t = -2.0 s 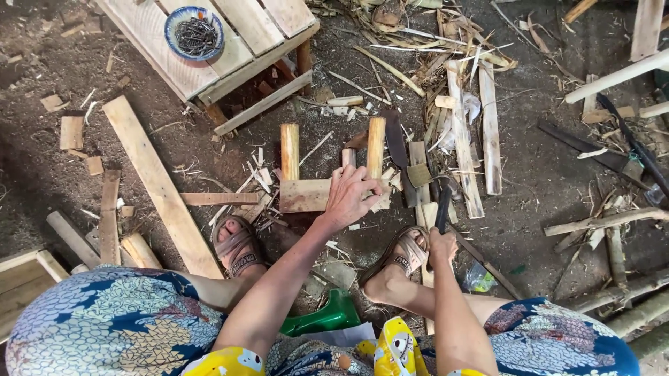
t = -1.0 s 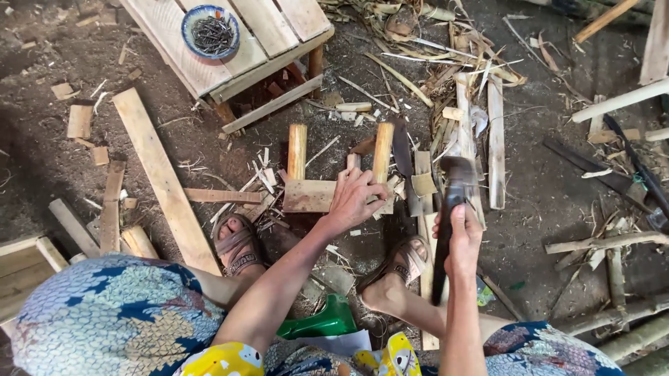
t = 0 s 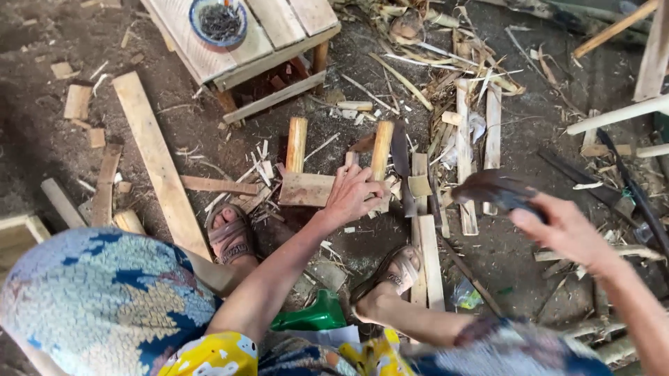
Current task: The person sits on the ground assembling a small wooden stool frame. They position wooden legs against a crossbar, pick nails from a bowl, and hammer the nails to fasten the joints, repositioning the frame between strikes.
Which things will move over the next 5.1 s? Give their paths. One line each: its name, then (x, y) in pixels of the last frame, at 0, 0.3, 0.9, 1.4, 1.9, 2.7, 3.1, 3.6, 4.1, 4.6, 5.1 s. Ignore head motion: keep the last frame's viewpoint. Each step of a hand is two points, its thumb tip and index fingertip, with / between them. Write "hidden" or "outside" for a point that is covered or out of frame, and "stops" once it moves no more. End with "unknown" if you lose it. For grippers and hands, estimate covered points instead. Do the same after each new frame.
claw hammer: (507, 198) (455, 214) (431, 209) (458, 209) (440, 209) (452, 212) (461, 209) (419, 214) (420, 217) (475, 262) (457, 273)
left hand: (379, 197)/(379, 197) (380, 205)/(377, 200) (380, 205)/(380, 197) (379, 207)/(375, 201) (374, 198)/(377, 191) (371, 198)/(375, 185) (370, 197)/(376, 184) (370, 193)/(375, 186) (370, 190)/(374, 182) (381, 171)/(366, 148) (371, 181)/(370, 158)
right hand: (513, 216)/(503, 213) (453, 230)/(451, 236) (428, 223)/(431, 236) (442, 216)/(439, 236) (435, 220)/(433, 226) (435, 218)/(433, 238) (439, 222)/(432, 235) (417, 225)/(420, 227) (416, 225)/(419, 229) (468, 257)/(462, 266) (448, 275)/(458, 275)

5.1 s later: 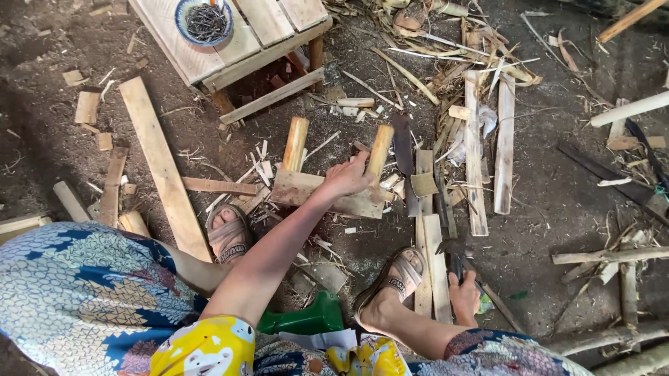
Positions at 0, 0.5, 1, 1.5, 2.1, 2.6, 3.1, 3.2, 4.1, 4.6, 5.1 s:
left hand: (367, 175)/(366, 152) (367, 181)/(373, 155) (381, 190)/(368, 188) (378, 207)/(361, 194) (373, 204)/(361, 200) (371, 203)/(360, 196) (373, 183)/(360, 185) (373, 183)/(361, 186) (373, 195)/(360, 195) stops
right hand: (453, 272)/(464, 273) (534, 220)/(534, 213) (378, 170)/(379, 173) (368, 170)/(373, 163) (382, 171)/(369, 184) (385, 171)/(366, 182) (378, 178)/(372, 181) (378, 180)/(373, 182) (403, 175)/(378, 182) (403, 169)/(377, 174) (396, 173)/(375, 182)

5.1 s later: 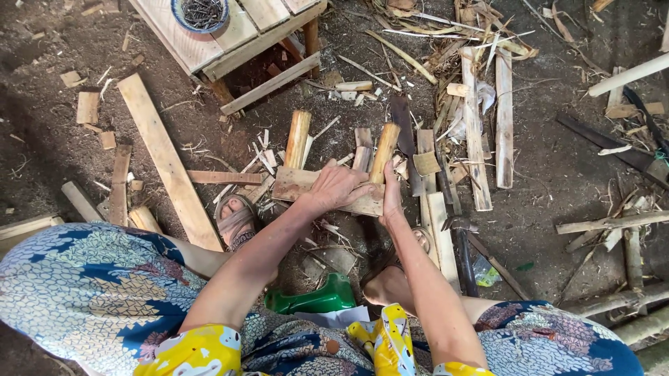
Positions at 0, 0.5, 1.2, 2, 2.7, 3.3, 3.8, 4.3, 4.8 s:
small flat wood block: (363, 137) (363, 137) (363, 137) (363, 137) (363, 137) (363, 137) (367, 124) (360, 111) (353, 142)
left hand: (370, 188)/(358, 189) (368, 193)/(356, 191) (365, 190)/(356, 189) (364, 153)/(364, 148) (344, 121)/(342, 119) (364, 133)/(351, 127) (369, 122)/(359, 118) (359, 120)/(355, 111) (349, 150)/(349, 139)
right hand: (395, 162)/(375, 173) (394, 163)/(370, 171) (391, 161)/(373, 172) (384, 149)/(371, 167) stops

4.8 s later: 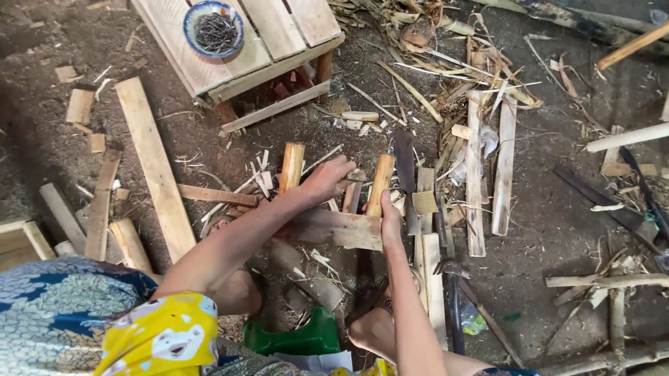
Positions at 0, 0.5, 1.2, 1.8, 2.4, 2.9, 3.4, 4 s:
left hand: (353, 184)/(354, 172) (352, 178)/(350, 169) (365, 177)/(373, 170) (377, 176)/(375, 170) (359, 183)/(366, 171) (380, 212)/(368, 207) (378, 207)/(364, 202) (381, 215)/(363, 224)
right hand: (387, 190)/(366, 209) (385, 192)/(364, 211) (387, 195)/(365, 212) (388, 194)/(366, 211) (385, 193)/(365, 211) (389, 186)/(376, 196) (391, 194)/(375, 202) (384, 199)/(375, 206)

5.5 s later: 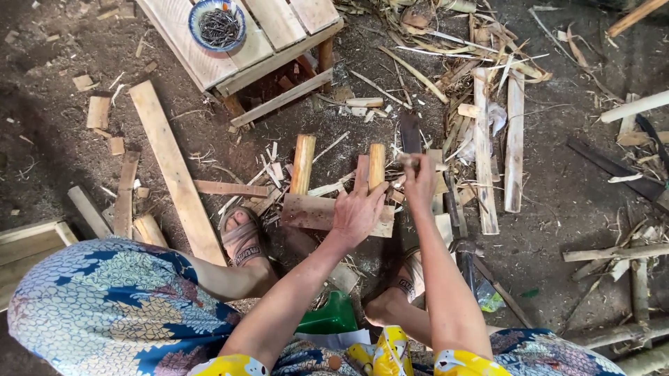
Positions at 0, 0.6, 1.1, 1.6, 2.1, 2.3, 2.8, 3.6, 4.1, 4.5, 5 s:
wooden stool frame with legs and crossbar: (338, 210) (339, 208) (341, 203) (342, 203) (342, 201) (341, 200) (340, 193) (340, 192) (342, 193) (340, 192) (336, 195)
short thick wooden stick: (416, 161) (414, 163) (404, 160) (423, 199) (432, 188) stops
left hand: (386, 190)/(389, 180) (387, 189)/(392, 179) (388, 184)/(393, 175) (389, 185)/(395, 175) (388, 183)/(390, 176) (385, 182)/(386, 169) (380, 171)/(373, 161) (379, 171)/(373, 173) (378, 172)/(373, 176) (379, 172)/(372, 176) (390, 160)/(374, 172)
right hand: (407, 165)/(409, 157) (422, 169)/(429, 161) (396, 166)/(400, 156) (439, 178)/(454, 176) (392, 158)/(386, 168) (390, 155)/(386, 168) (398, 165)/(390, 177) (390, 165)/(384, 169) (394, 167)/(392, 171) (385, 166)/(385, 166) (389, 170)/(380, 168)

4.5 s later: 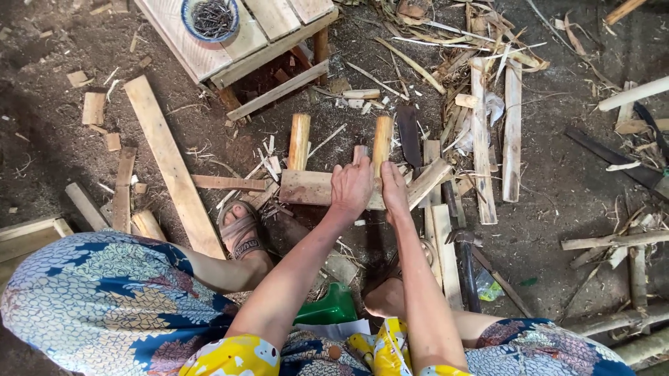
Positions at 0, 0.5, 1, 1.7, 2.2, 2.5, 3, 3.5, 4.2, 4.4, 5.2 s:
left hand: (374, 164)/(367, 169) (385, 151)/(369, 164) (388, 156)/(371, 166) (388, 154)/(371, 167) (388, 154)/(372, 165) (388, 157)/(373, 164) (386, 158)/(374, 165) (392, 162)/(376, 165) stops
right hand: (380, 158)/(381, 158) (385, 162)/(375, 161) (392, 164)/(377, 167) (400, 179)/(384, 178) (382, 191)/(381, 175) (383, 193)/(384, 174) (383, 189)/(384, 171) (386, 191)/(388, 172) (398, 167)/(391, 179) (395, 168)/(387, 177) (396, 177)/(383, 179)

